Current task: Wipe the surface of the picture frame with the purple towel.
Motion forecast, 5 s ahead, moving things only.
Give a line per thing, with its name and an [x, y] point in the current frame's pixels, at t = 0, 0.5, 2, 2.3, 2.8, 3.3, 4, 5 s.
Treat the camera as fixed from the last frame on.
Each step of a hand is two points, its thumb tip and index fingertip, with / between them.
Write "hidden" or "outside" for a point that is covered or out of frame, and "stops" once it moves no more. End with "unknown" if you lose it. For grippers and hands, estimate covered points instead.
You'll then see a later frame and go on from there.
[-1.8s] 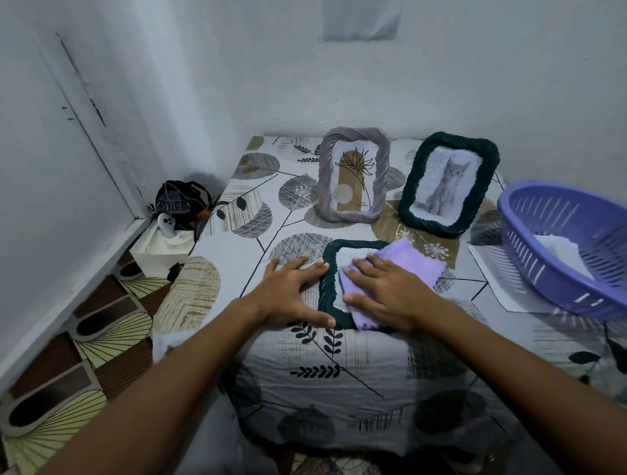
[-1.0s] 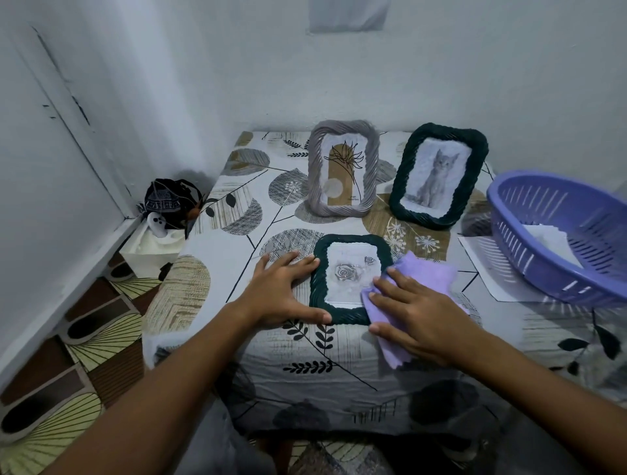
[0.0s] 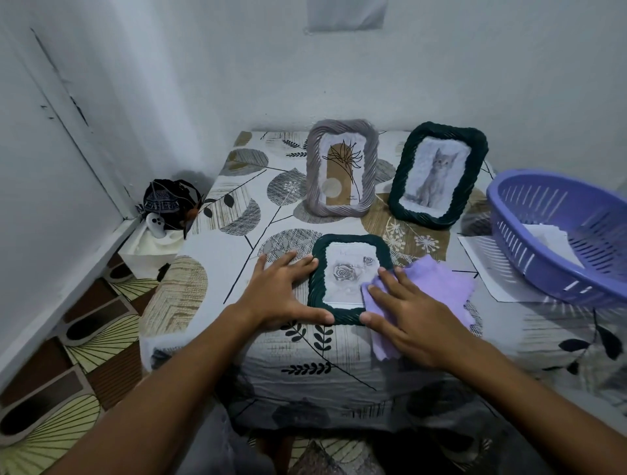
purple towel: [423, 299] [416, 265] [431, 309] [418, 271] [415, 267] [384, 251] [379, 252] [376, 266]
right hand: [367, 316]/[364, 279] [353, 269]/[366, 246] [358, 315]/[371, 280] [350, 261]/[370, 245] [349, 261]/[364, 243] [321, 257]/[329, 237] [323, 269]/[325, 244] [330, 294]/[323, 264]

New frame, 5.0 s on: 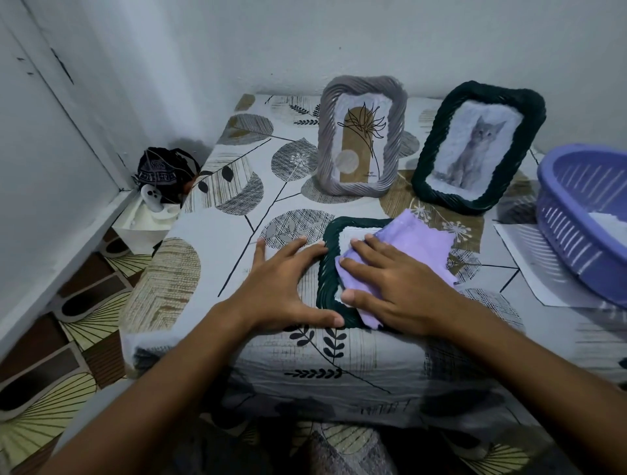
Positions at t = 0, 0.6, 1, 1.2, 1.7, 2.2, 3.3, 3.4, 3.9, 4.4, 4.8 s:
purple towel: [402, 260] [401, 269] [404, 280] [403, 281] [400, 280] [407, 282] [444, 265] [436, 265] [424, 259] [419, 248] [432, 256]
right hand: [345, 293]/[335, 253] [353, 305]/[334, 266] [354, 330]/[332, 283] [353, 327]/[335, 283] [355, 321]/[331, 292] [366, 323]/[339, 297] [397, 289]/[377, 256] [378, 297]/[360, 256] [367, 287]/[351, 247] [365, 267]/[353, 235] [391, 273]/[370, 251]

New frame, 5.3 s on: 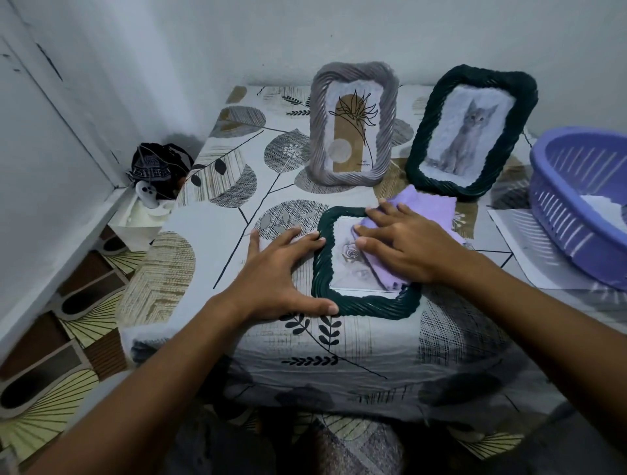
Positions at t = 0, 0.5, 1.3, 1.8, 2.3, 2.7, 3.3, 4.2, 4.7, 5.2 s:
purple towel: [411, 231] [399, 243] [409, 243] [425, 228] [440, 272] [402, 264] [402, 256] [429, 247] [396, 233] [409, 250]
right hand: [358, 239]/[350, 225] [336, 272]/[330, 242] [353, 272]/[343, 232] [373, 236]/[362, 213] [394, 306]/[368, 269] [338, 300]/[325, 265] [329, 289]/[328, 248] [347, 269]/[372, 218] [327, 265]/[332, 220] [355, 280]/[369, 238]

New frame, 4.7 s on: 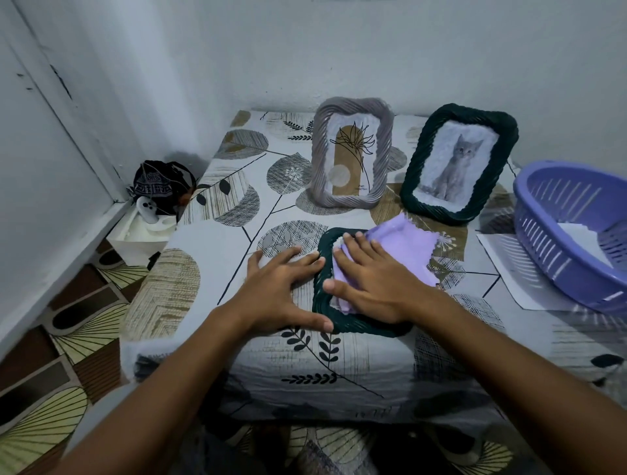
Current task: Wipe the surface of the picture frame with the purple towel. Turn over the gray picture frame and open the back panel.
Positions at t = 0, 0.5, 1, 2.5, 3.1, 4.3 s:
purple towel: [392, 255] [404, 271] [402, 290] [384, 262] [375, 252] [210, 254]
left hand: [336, 327]/[326, 255] [337, 327]/[327, 254] [337, 328]/[326, 254] [336, 331]/[327, 255] [336, 326]/[326, 255] [173, 208]/[183, 227]
right hand: [328, 283]/[332, 241] [355, 298]/[367, 259] [371, 367]/[363, 286] [367, 287]/[369, 259] [394, 229]/[387, 262] [252, 214]/[229, 233]

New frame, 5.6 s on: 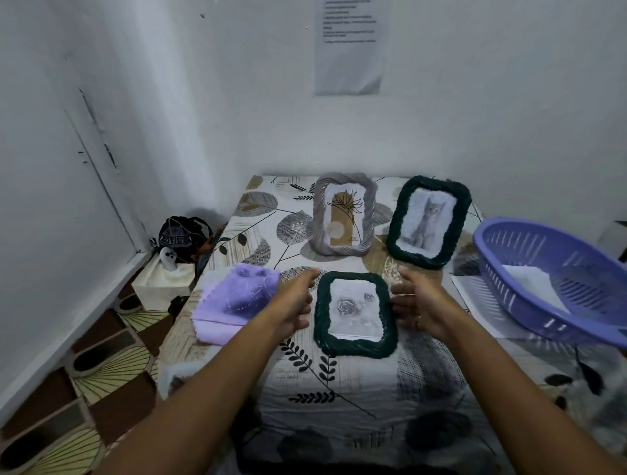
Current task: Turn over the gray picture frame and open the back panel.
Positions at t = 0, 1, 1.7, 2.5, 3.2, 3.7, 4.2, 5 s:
green picture frame with rose picture: [355, 313] [320, 250] [251, 197] [256, 216] stops
left hand: [320, 270]/[321, 284] [280, 234]/[307, 247] [215, 181]/[241, 185] [227, 203]/[247, 204] [228, 205]/[248, 207] [234, 204]/[253, 209] [203, 203]/[213, 209] [316, 188]/[322, 196]
right hand: [396, 269]/[389, 294] [359, 236]/[357, 226] [291, 186]/[278, 195] [291, 206]/[279, 213] [292, 209]/[281, 219] [290, 207]/[284, 227] [303, 198]/[299, 211] [368, 188]/[365, 197]

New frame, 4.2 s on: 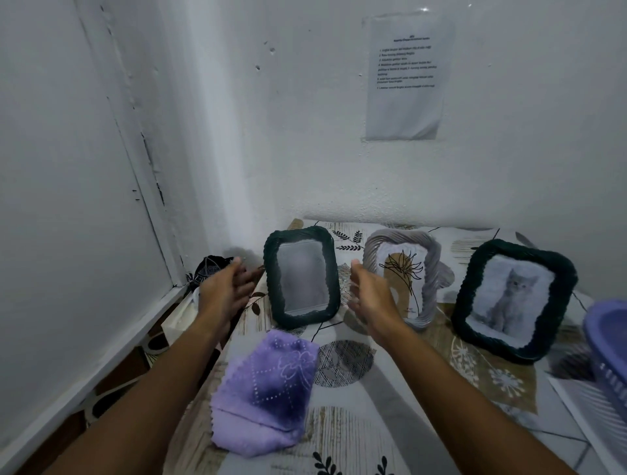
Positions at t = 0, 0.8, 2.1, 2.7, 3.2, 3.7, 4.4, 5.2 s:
gray picture frame: [402, 277] [410, 278] [471, 354] [451, 364] [437, 395] [416, 424] [411, 421] [409, 420]
left hand: [239, 260]/[249, 266] [368, 250]/[375, 257] [461, 285]/[448, 283] [405, 288]/[406, 295] [361, 331]/[373, 335] [356, 366]/[366, 380] [380, 347]/[365, 359] [364, 352]/[365, 360]
right hand: [354, 262]/[346, 274] [435, 255]/[427, 262] [466, 328]/[459, 302] [490, 280]/[472, 275] [475, 340]/[457, 348] [458, 384]/[446, 372] [423, 355]/[432, 368] [430, 359]/[430, 362]

